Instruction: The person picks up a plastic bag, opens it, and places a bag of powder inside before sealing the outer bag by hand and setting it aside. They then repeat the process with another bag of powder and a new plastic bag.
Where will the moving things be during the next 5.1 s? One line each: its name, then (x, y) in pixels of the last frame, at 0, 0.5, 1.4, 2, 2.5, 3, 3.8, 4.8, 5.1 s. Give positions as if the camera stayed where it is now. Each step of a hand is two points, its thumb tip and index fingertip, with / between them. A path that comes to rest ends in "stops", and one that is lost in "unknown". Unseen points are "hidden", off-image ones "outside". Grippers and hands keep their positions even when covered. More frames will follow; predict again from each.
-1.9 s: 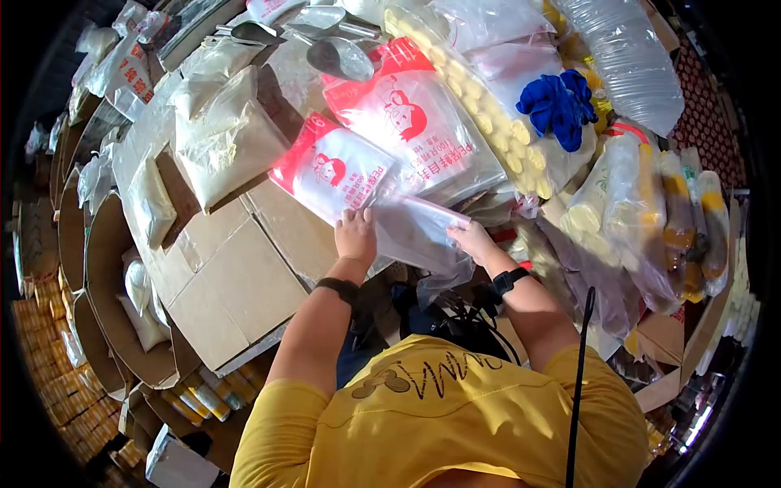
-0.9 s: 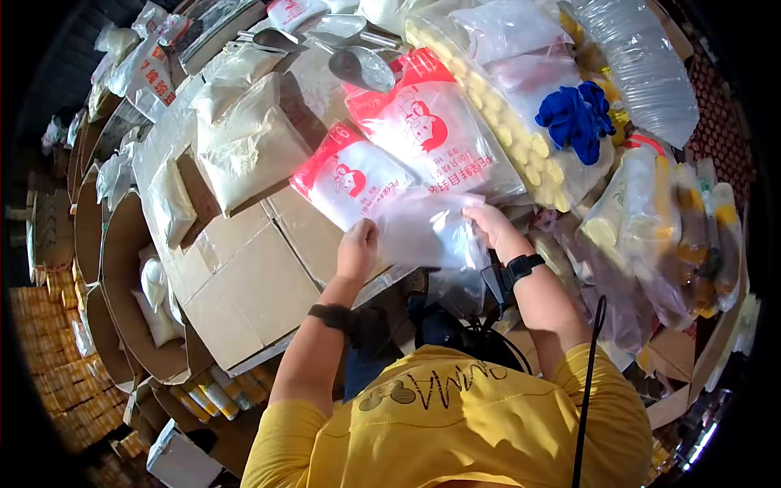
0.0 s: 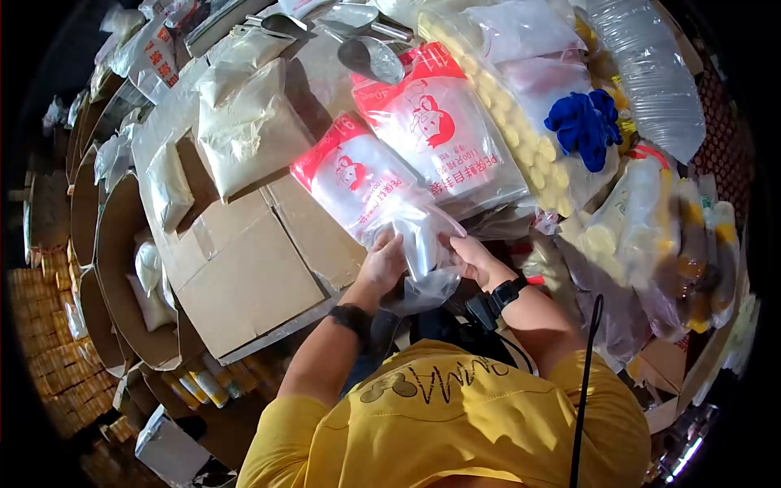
small red-topped pack of zip bags: (356, 178) (355, 177) (349, 178) (351, 186) (356, 172) (358, 175) (357, 182) (331, 180) (331, 180)
clear zip bag: (421, 250) (427, 251) (427, 259) (426, 263) (441, 237) (454, 243) (423, 249) (418, 292) (304, 355)
left hand: (399, 233)/(408, 228) (393, 221)/(394, 212) (361, 232)/(355, 232) (402, 228)/(408, 217) (401, 225)/(385, 210) (384, 218)/(378, 217) (400, 233)/(394, 233) (350, 270)/(346, 226) (256, 325)/(257, 320)
right hand: (444, 237)/(434, 234) (448, 252)/(443, 251) (469, 247)/(454, 245) (432, 255)/(432, 254) (456, 230)/(448, 221) (479, 246)/(467, 238) (433, 215)/(422, 208) (446, 237)/(415, 164) (318, 278)/(239, 240)

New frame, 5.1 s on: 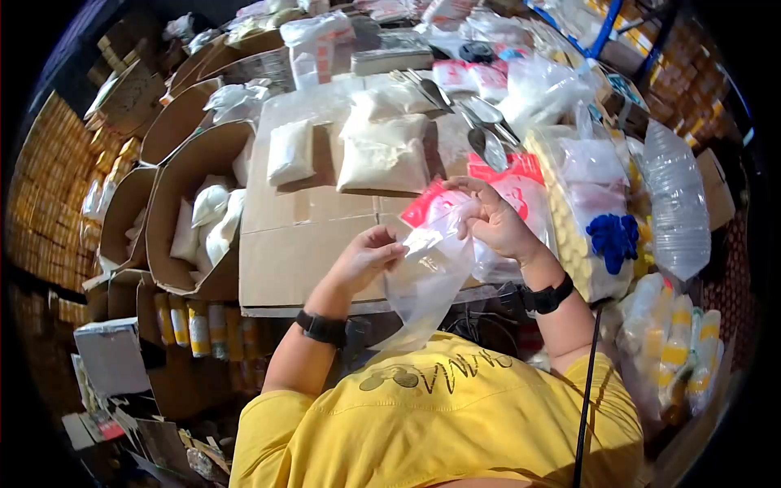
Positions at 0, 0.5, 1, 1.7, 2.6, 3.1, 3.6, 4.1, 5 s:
clear zip bag: (427, 274) (263, 279) (180, 324) (199, 360) (220, 310) (245, 300) (294, 234) (264, 236) (276, 200)
bag of white powder: (383, 159) (383, 159) (383, 159) (383, 159) (383, 159) (383, 159) (383, 159) (381, 159) (320, 213)
left hand: (401, 244)/(400, 243) (251, 279)/(250, 278) (205, 326)/(208, 322) (197, 364)/(202, 361) (209, 300)/(214, 300) (235, 281)/(237, 294) (261, 252)/(262, 249) (254, 238)/(254, 239) (289, 203)/(295, 195)
right hand: (471, 224)/(453, 180) (279, 278)/(273, 268) (201, 329)/(200, 324) (217, 353)/(207, 349) (213, 301)/(212, 297) (237, 288)/(242, 288) (329, 230)/(335, 229) (402, 163)/(394, 167) (324, 221)/(328, 213)

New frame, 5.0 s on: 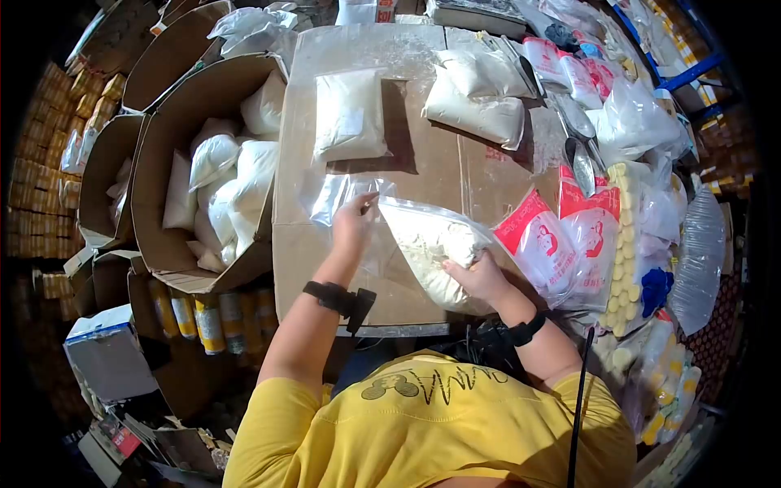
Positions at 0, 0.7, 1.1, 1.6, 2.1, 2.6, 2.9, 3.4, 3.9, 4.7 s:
clear zip bag: (345, 199) (341, 192) (345, 198) (357, 199) (360, 204) (359, 207) (362, 200) (384, 201) (372, 208) (383, 275)
bag of white powder: (436, 248) (409, 272) (404, 264) (398, 282) (401, 274) (393, 276) (390, 262) (393, 262) (390, 268) (378, 247)
left hand: (369, 208)/(375, 195) (377, 224)/(381, 211) (388, 215)/(387, 207) (407, 244)/(411, 237) (365, 251)/(361, 250) (361, 272)/(358, 271) (358, 253)/(355, 250) (365, 268)/(363, 266) (363, 256)/(371, 250) (344, 239)/(355, 237)
right hand: (444, 263)/(444, 246) (392, 275)/(401, 254) (411, 228)/(411, 233) (395, 260)/(393, 253) (416, 233)/(417, 234) (420, 243)/(418, 236) (411, 232)/(406, 230) (428, 252)/(431, 244) (407, 242)/(387, 243) (423, 232)/(411, 237)

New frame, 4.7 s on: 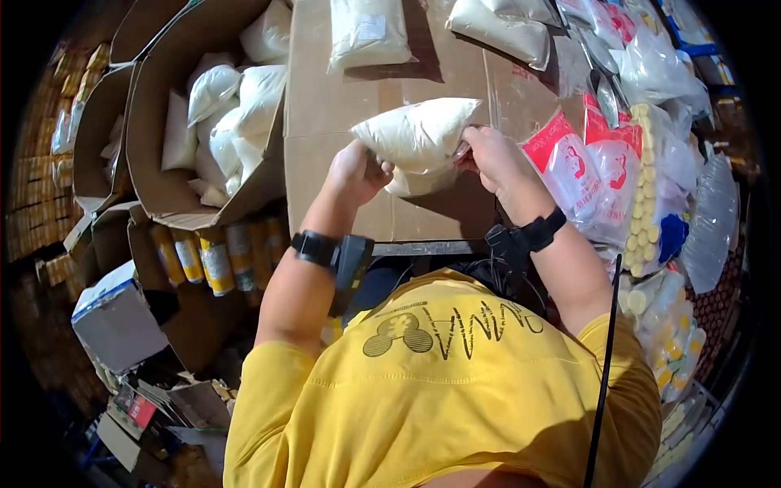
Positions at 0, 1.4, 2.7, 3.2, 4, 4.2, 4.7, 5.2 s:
clear zip bag: (419, 177) (440, 212) (469, 178) (462, 174) (459, 172) (458, 175) (474, 173) (468, 166)
bag of white powder: (417, 140) (443, 218) (469, 181) (461, 181) (460, 177) (459, 178) (474, 175) (467, 171)
left hand: (374, 138)/(386, 135) (406, 233)/(408, 234) (443, 227)/(449, 209) (430, 189)/(434, 181) (437, 203)/(439, 158) (434, 194)/(435, 170) (430, 171)/(435, 164) (418, 166)/(419, 157)
right hand: (463, 129)/(449, 135) (476, 244)/(477, 234) (502, 212)/(501, 194) (503, 180)/(501, 178) (487, 193)/(476, 139) (487, 183)/(478, 146) (518, 171)/(506, 154) (517, 152)/(510, 143)

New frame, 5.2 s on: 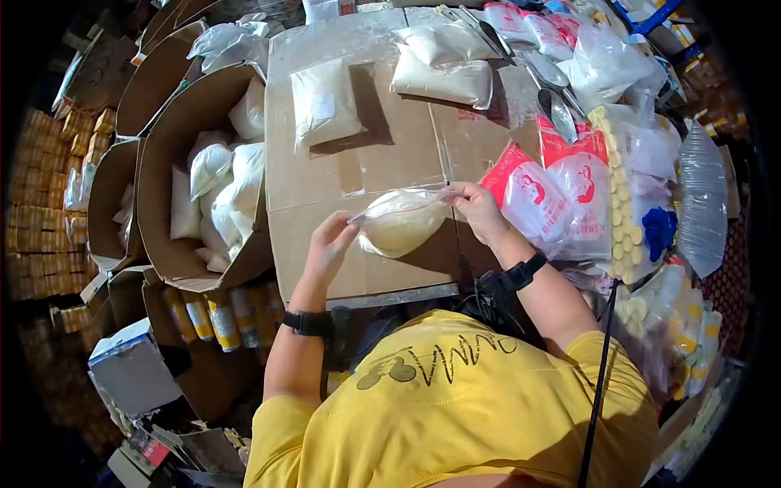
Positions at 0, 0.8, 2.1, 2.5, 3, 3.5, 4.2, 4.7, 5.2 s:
clear zip bag: (402, 220) (402, 225) (387, 239) (385, 241) (401, 228) (409, 230) (387, 234) (381, 188) (354, 102)
bag of white powder: (402, 224) (403, 229) (389, 242) (387, 244) (402, 232) (413, 235) (394, 235) (377, 191) (354, 105)
left hand: (355, 227)/(358, 219) (346, 221)/(348, 216) (344, 229)/(344, 227) (344, 232)/(338, 230) (343, 229)/(338, 229) (424, 219)/(423, 212) (321, 253)/(319, 245) (372, 221)/(369, 199) (354, 175)/(347, 141)
right hand: (449, 197)/(441, 190) (439, 195)/(432, 197) (350, 228)/(353, 222) (355, 226)/(359, 222) (457, 204)/(461, 203) (443, 215)/(442, 212) (466, 236)/(465, 209) (383, 221)/(373, 195) (416, 185)/(417, 184)

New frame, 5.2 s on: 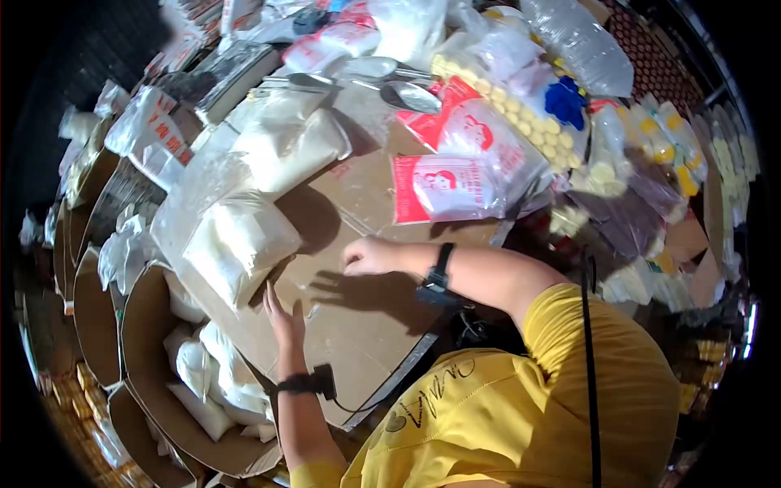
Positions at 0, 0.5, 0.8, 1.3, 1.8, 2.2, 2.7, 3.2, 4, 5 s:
left hand: (298, 302)/(269, 282) (368, 312)/(356, 299) (442, 236)/(436, 210) (447, 240)/(434, 206) (454, 235)/(443, 203) (455, 235)/(444, 204) (455, 239)/(442, 207) (453, 237)/(440, 205) (458, 234)/(450, 205) (469, 224)/(458, 185)
right hand: (348, 273)/(348, 270) (491, 192)/(488, 188) (482, 185)/(479, 170) (480, 182)/(472, 180) (478, 199)/(476, 197) (490, 191)/(492, 186) (480, 185)/(484, 177) (476, 200)/(477, 195) (515, 188)/(516, 186) (513, 181)/(506, 180)

